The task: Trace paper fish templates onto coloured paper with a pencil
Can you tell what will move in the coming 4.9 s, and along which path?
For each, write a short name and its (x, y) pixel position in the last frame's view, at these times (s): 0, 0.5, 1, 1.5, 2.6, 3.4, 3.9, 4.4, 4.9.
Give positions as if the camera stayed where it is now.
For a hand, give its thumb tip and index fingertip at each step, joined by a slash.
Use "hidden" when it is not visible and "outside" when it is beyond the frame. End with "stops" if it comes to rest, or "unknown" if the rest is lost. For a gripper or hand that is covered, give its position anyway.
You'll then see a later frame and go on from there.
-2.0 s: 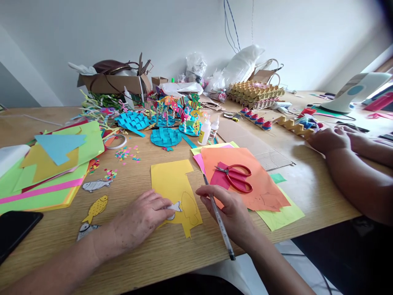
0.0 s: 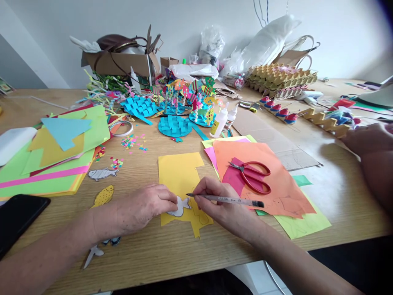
clear pen with black cap: (226, 200) (216, 198) (213, 199) (213, 200) (217, 199) (221, 207) (219, 220) (219, 226) (221, 228)
left hand: (169, 207)/(182, 216) (172, 207)/(180, 216) (171, 211)/(180, 218) (172, 211)/(182, 219) (182, 208)/(186, 210) (184, 207)/(185, 210) (183, 209)/(189, 209) (182, 210)/(188, 211) (180, 210)/(187, 210)
right hand: (199, 197)/(198, 200) (195, 200)/(193, 202) (195, 203)/(192, 205) (193, 203)/(192, 206) (198, 201)/(197, 203) (201, 202)/(199, 205) (201, 209)/(196, 209) (199, 213)/(194, 214) (201, 214)/(196, 216)

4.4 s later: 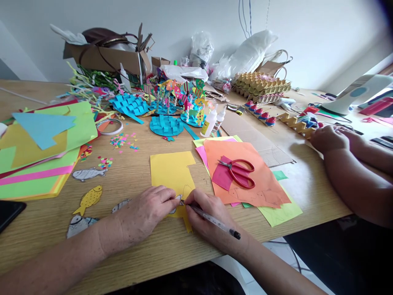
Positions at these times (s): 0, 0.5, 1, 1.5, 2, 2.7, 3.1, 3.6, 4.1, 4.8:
clear pen with black cap: (211, 219) (212, 220) (216, 225) (217, 226) (218, 223) (214, 220) (210, 218) (212, 215) (208, 215) (211, 224)
left hand: (175, 207)/(180, 207) (173, 207)/(180, 207) (171, 208)/(179, 207) (169, 209)/(182, 207) (169, 210)/(182, 208) (166, 205)/(180, 208) (167, 203)/(180, 208) (166, 203)/(179, 208) (168, 202)/(179, 207) (169, 205)/(177, 210)
right hand: (191, 208)/(187, 209) (193, 209)/(189, 211) (196, 212)/(191, 214) (196, 214)/(191, 216) (196, 212)/(192, 215) (193, 211)/(190, 213) (188, 210)/(185, 212) (189, 209)/(186, 211) (186, 210)/(183, 212) (188, 216)/(185, 219)

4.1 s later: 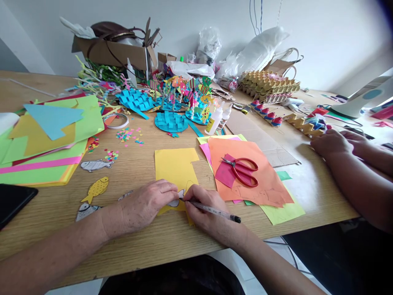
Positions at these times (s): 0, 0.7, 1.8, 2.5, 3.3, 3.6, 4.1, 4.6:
clear pen with black cap: (211, 210) (213, 218) (212, 218) (203, 213) (194, 211) (192, 213) (228, 196) (198, 189)
left hand: (172, 195)/(182, 201) (173, 198)/(181, 203) (174, 200)/(180, 205) (173, 198)/(172, 209) (172, 194)/(170, 204) (167, 195)/(177, 197) (168, 193)/(176, 201) (172, 205)/(176, 207)
right hand: (189, 203)/(186, 205) (191, 210)/(188, 212) (188, 212)/(187, 216) (179, 209)/(176, 213) (173, 207)/(170, 210) (169, 206)/(167, 210) (198, 181)/(197, 179) (181, 184)/(174, 183)

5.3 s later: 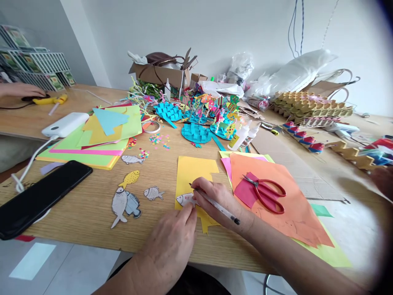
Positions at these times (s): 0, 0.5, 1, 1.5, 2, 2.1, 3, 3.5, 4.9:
clear pen with black cap: (215, 204) (213, 202) (205, 186) (201, 188) stops
left hand: (184, 222)/(195, 209) (191, 218)/(196, 208) (188, 220)/(196, 209) stops
right hand: (197, 192)/(191, 189) (193, 192)/(189, 191) (187, 197)/(185, 199) (186, 201)/(182, 202) (186, 201)/(182, 203) (186, 200)/(182, 203) (185, 199)/(180, 200) stops

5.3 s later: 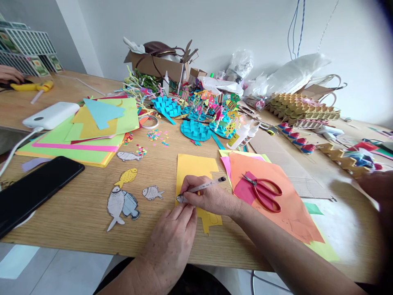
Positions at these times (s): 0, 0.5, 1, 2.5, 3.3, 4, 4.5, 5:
clear pen with black cap: (202, 187) (206, 185) (203, 187) (213, 186) (219, 191) (223, 196) (227, 193) (237, 211)
right hand: (187, 197)/(183, 197) (190, 194)/(186, 195) (187, 197)/(182, 198) (198, 194)/(193, 194) (204, 196)/(199, 197) (205, 200)/(203, 202) (209, 198)/(205, 198) (216, 199)/(212, 201)

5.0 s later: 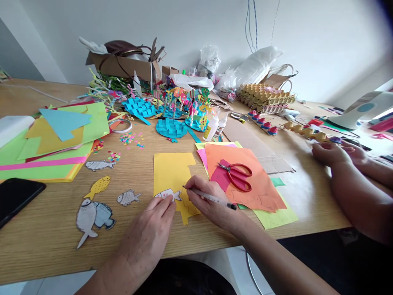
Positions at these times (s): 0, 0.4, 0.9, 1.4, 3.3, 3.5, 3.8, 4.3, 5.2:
clear pen with black cap: (210, 197) (211, 225) (211, 227) (213, 225) (216, 223) (216, 224) (218, 224) (223, 224) (198, 185)
long white paper fish template: (86, 219) (86, 219) (86, 219) (86, 219) (86, 219) (86, 219) (84, 217) (161, 193) (169, 175)
left hand: (166, 212)/(176, 203) (160, 202)/(177, 197) (163, 201)/(170, 202) (157, 205)/(164, 200) unknown
right hand: (191, 191)/(188, 193) (195, 201)/(189, 201) (197, 202)/(190, 201) (199, 200)/(192, 199) (197, 200)/(192, 199) (199, 200)/(192, 199) (198, 201)/(194, 200) (202, 199)/(194, 197) (187, 181)/(180, 173)

